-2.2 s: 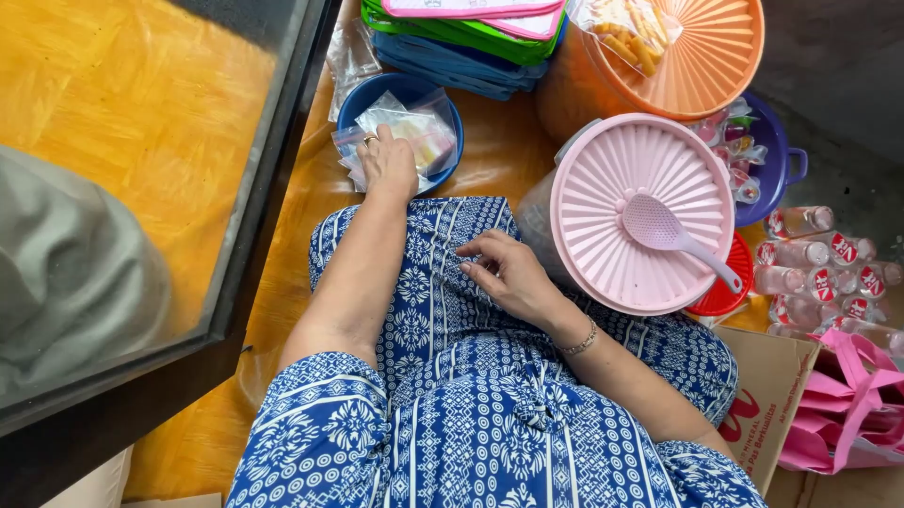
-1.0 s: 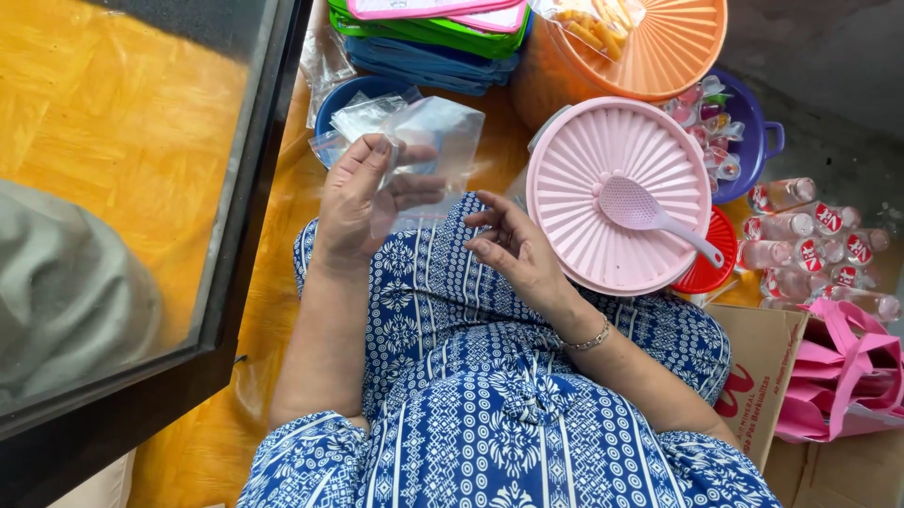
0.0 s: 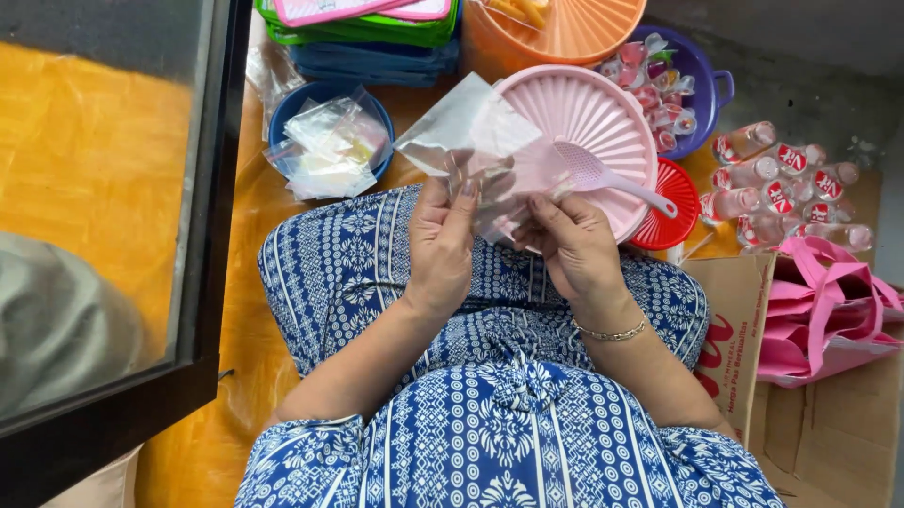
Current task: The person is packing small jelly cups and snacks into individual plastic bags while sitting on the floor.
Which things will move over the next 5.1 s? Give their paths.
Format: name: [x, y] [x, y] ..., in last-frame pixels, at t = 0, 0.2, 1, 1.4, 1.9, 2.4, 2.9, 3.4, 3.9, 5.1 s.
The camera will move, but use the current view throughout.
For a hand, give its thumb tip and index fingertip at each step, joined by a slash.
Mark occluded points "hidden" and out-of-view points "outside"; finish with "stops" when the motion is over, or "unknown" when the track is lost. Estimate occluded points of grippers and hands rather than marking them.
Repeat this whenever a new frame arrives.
clear zip bag: [480, 152] [500, 192] [554, 238] [556, 240] [556, 226] [570, 228] [580, 245] [590, 259] [577, 235] [590, 154]
left hand: [472, 183]/[473, 147] [474, 192]/[388, 140] [579, 280]/[564, 278] [559, 259]/[560, 279] [576, 263]/[570, 265] [529, 228]/[528, 243] [608, 303]/[591, 288] [579, 265]/[589, 218] [576, 256]/[573, 219] [597, 178]/[584, 149]
right hand: [536, 203]/[530, 209] [552, 206]/[553, 232] [555, 237]/[565, 277] [559, 236]/[561, 258] [576, 240]/[563, 256] [590, 252]/[593, 271] [594, 233]/[578, 204] [584, 258]/[579, 217] [701, 197]/[701, 173] [625, 106]/[634, 101]

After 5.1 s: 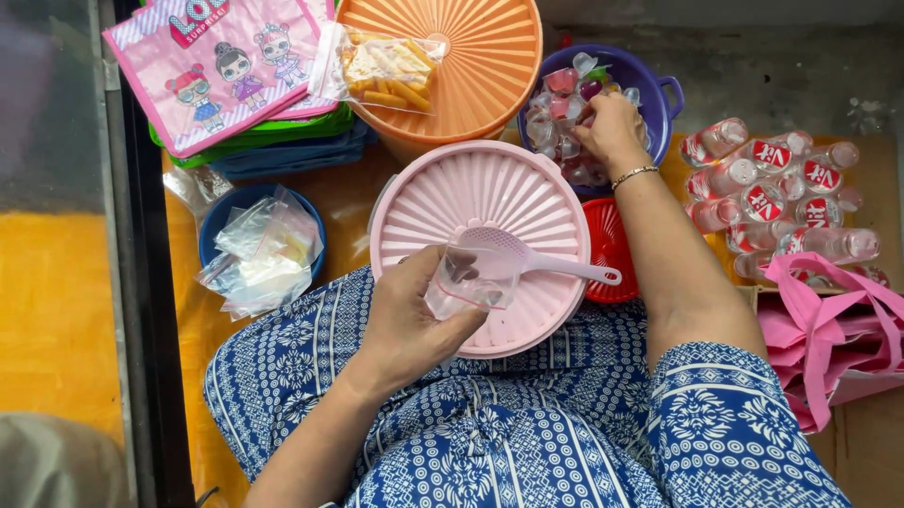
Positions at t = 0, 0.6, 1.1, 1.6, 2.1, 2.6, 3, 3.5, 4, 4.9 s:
clear zip bag: [476, 277] [508, 289] [517, 350] [512, 396] [530, 389] [500, 345] [500, 333] [502, 340] [514, 349] [499, 340]
red jelly cup: [589, 124] [615, 137] [526, 350] [523, 375] [540, 370] [465, 370] [466, 356] [468, 363] [478, 373] [467, 364]
left hand: [490, 301]/[476, 262] [509, 313]/[483, 280] [540, 359]/[506, 311] [538, 437]/[531, 352] [529, 415]/[529, 367] [504, 338]/[475, 337] [504, 320]/[486, 316] [513, 326]/[493, 321] [522, 335]/[502, 331] [510, 327]/[494, 325]
right hand: [573, 128]/[583, 120] [611, 137]/[624, 118] [525, 371]/[521, 347] [539, 345]/[524, 357] [531, 335]/[524, 346] [641, 141]/[642, 136] [590, 167]/[604, 151] [579, 175]/[607, 159] [639, 164]/[636, 151] [560, 148]/[564, 133]

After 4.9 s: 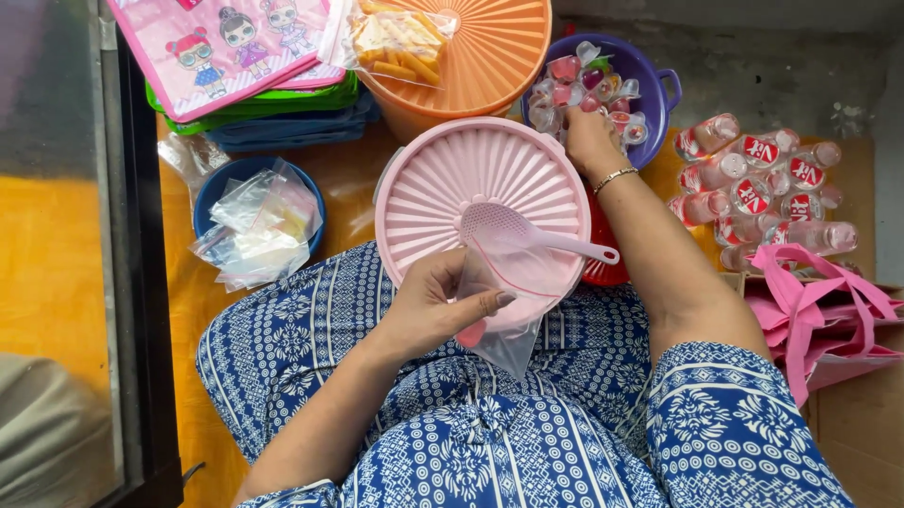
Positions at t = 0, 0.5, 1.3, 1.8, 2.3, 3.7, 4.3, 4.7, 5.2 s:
clear zip bag: [503, 310] [506, 334] [493, 362] [485, 380] [506, 370] [470, 325] [480, 309] [426, 223] [424, 200]
red jelly cup: [470, 333] [458, 361] [451, 387] [446, 405] [462, 371] [449, 336] [454, 310] [436, 272] [438, 251]
clear white jelly cup: hidden [651, 129] [518, 364] [494, 387] [504, 381] [487, 356] [485, 346] [471, 276] [473, 255]
left hand: [514, 297]/[498, 296] [515, 329]/[490, 316] [509, 385]/[514, 337] [504, 391]/[519, 363] [497, 427]/[529, 344] [488, 376]/[497, 295] [490, 326]/[496, 284] [447, 213]/[446, 204] [442, 186]/[439, 182]
right hand: [559, 139]/[563, 125] [649, 135]/[660, 107] [554, 370]/[528, 348] [530, 440]/[508, 372] [550, 375]/[555, 369] [489, 334]/[483, 336] [622, 114]/[631, 112] [582, 160]/[597, 134] [625, 106]/[628, 111]

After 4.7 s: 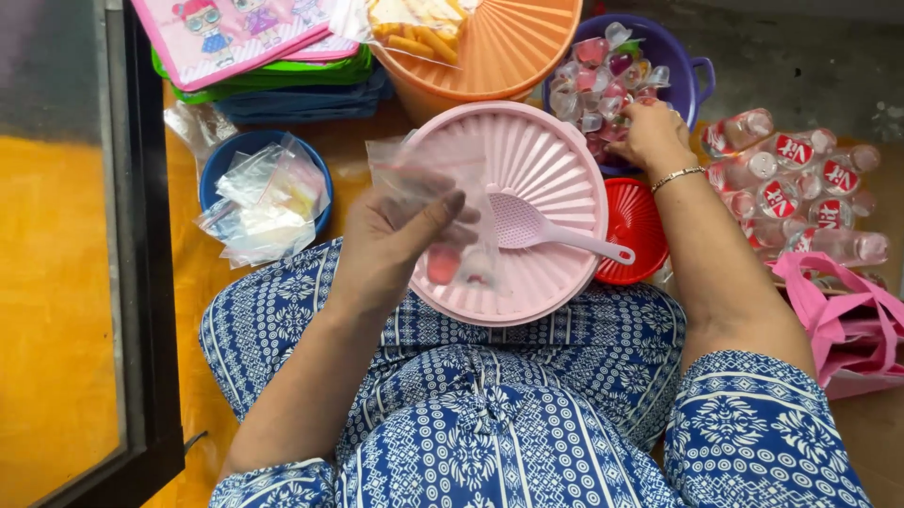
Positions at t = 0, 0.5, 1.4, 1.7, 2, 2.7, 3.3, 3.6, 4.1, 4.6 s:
clear zip bag: [435, 212] [435, 186] [451, 202] [451, 200] [447, 201] [507, 248] [505, 318] [498, 375] [505, 369] [510, 391]
red jelly cup: [442, 264] [446, 241] [453, 243] [450, 239] [446, 241] hidden hidden hidden [446, 411] [474, 427]
clear white jelly cup: [479, 271] [482, 247] [489, 249] [486, 243] [481, 247] [495, 289] [490, 342] [487, 371] [481, 424] [519, 438]
purple jelly cup: [620, 63] [620, 63] [620, 63] [620, 63] [630, 71] [671, 68] [532, 371] [492, 429] [495, 412] [493, 436]
green jelly cup: [629, 49] [629, 49] [640, 40] [647, 48] [657, 58] [701, 103] outside outside outside outside
left hand: [458, 202]/[457, 191] [454, 172]/[451, 167] [473, 190]/[475, 181] [469, 185]/[471, 177] [465, 188]/[462, 175] [526, 248]/[519, 219] [525, 331]/[519, 299] [529, 409]/[542, 355] [533, 407]/[547, 373] [508, 409]/[545, 372]
right hand: [604, 147]/[621, 121] [654, 91]/[657, 97] [642, 54]/[639, 47] [613, 67]/[621, 39] [623, 88]/[629, 74] [693, 68]/[671, 73] [545, 344]/[559, 298] [531, 377]/[509, 347] [551, 341]/[537, 327] [551, 344]/[530, 351]

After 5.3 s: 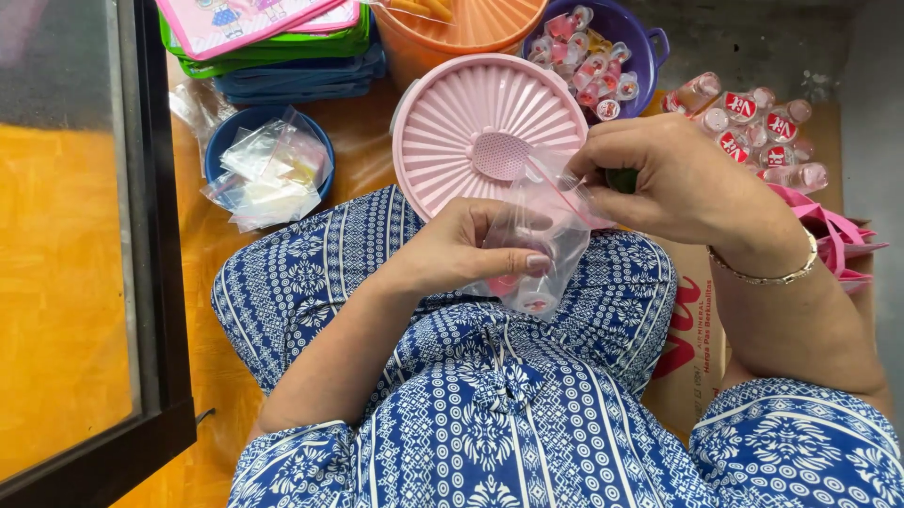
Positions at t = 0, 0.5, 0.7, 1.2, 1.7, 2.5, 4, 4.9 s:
clear zip bag: [540, 240] [538, 238] [538, 237] [529, 259] [524, 252] [529, 244] [526, 240] [538, 219]
purple jelly cup: [534, 255] [545, 262] [536, 258] [530, 274] [516, 264] [507, 255] [492, 244] [500, 237]
green jelly cup: [620, 179] [613, 184] [608, 174] [541, 220] [531, 223] [533, 239] [529, 258] [536, 243]
left hand: [538, 267]/[557, 227] [539, 260]/[536, 255] [535, 247]/[555, 219] [545, 247]/[554, 243] [523, 227]/[555, 208] [536, 285]/[546, 215] [538, 282]/[539, 226] [538, 270]/[539, 235]
right hand: [587, 191]/[571, 188] [558, 209]/[577, 201] [558, 199]/[560, 180] [560, 241]/[523, 205] [557, 209]/[529, 198] [533, 261]/[523, 233] [543, 217]/[552, 211] [554, 203]/[555, 168]

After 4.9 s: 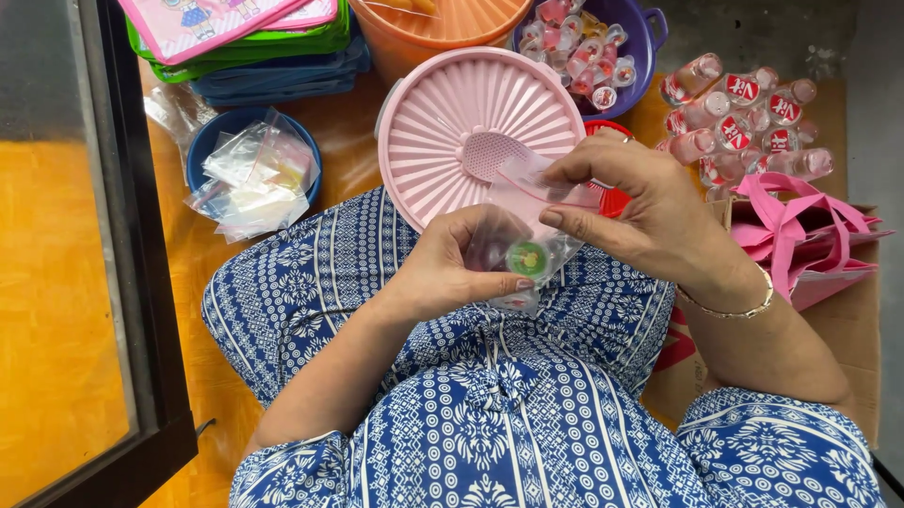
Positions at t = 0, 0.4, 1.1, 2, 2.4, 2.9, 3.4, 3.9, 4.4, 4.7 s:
clear zip bag: [528, 233] [523, 237] [534, 255] [554, 308] [541, 305] [537, 314] [533, 317] [534, 317] [535, 297] [531, 292]
red jelly cup: hidden hidden hidden hidden hidden hidden [490, 354] [492, 348] [493, 335] [493, 331]
purple jelly cup: [489, 254] [491, 258] [506, 276] hidden hidden hidden hidden [509, 329] [506, 317] [505, 311]
green jelly cup: [527, 258] [529, 265] [547, 292] [544, 327] [539, 328] [533, 331] [535, 332] [540, 325] [541, 314] [541, 308]
left hand: [530, 287]/[530, 248] [529, 293]/[534, 238] [558, 310]/[551, 221] [539, 311]/[541, 320] [533, 316]/[556, 300] [531, 308]/[518, 325] [528, 309]/[535, 315] [530, 304]/[551, 296] [526, 289]/[549, 284] [523, 285]/[550, 268]
right hand: [544, 217]/[545, 180] [546, 214]/[555, 204] [568, 224]/[573, 227] [561, 297]/[555, 285] [559, 295]/[566, 290] [519, 308]/[530, 299] [517, 290]/[540, 293] [509, 289]/[530, 291] [537, 270]/[550, 273] [531, 257]/[547, 264]

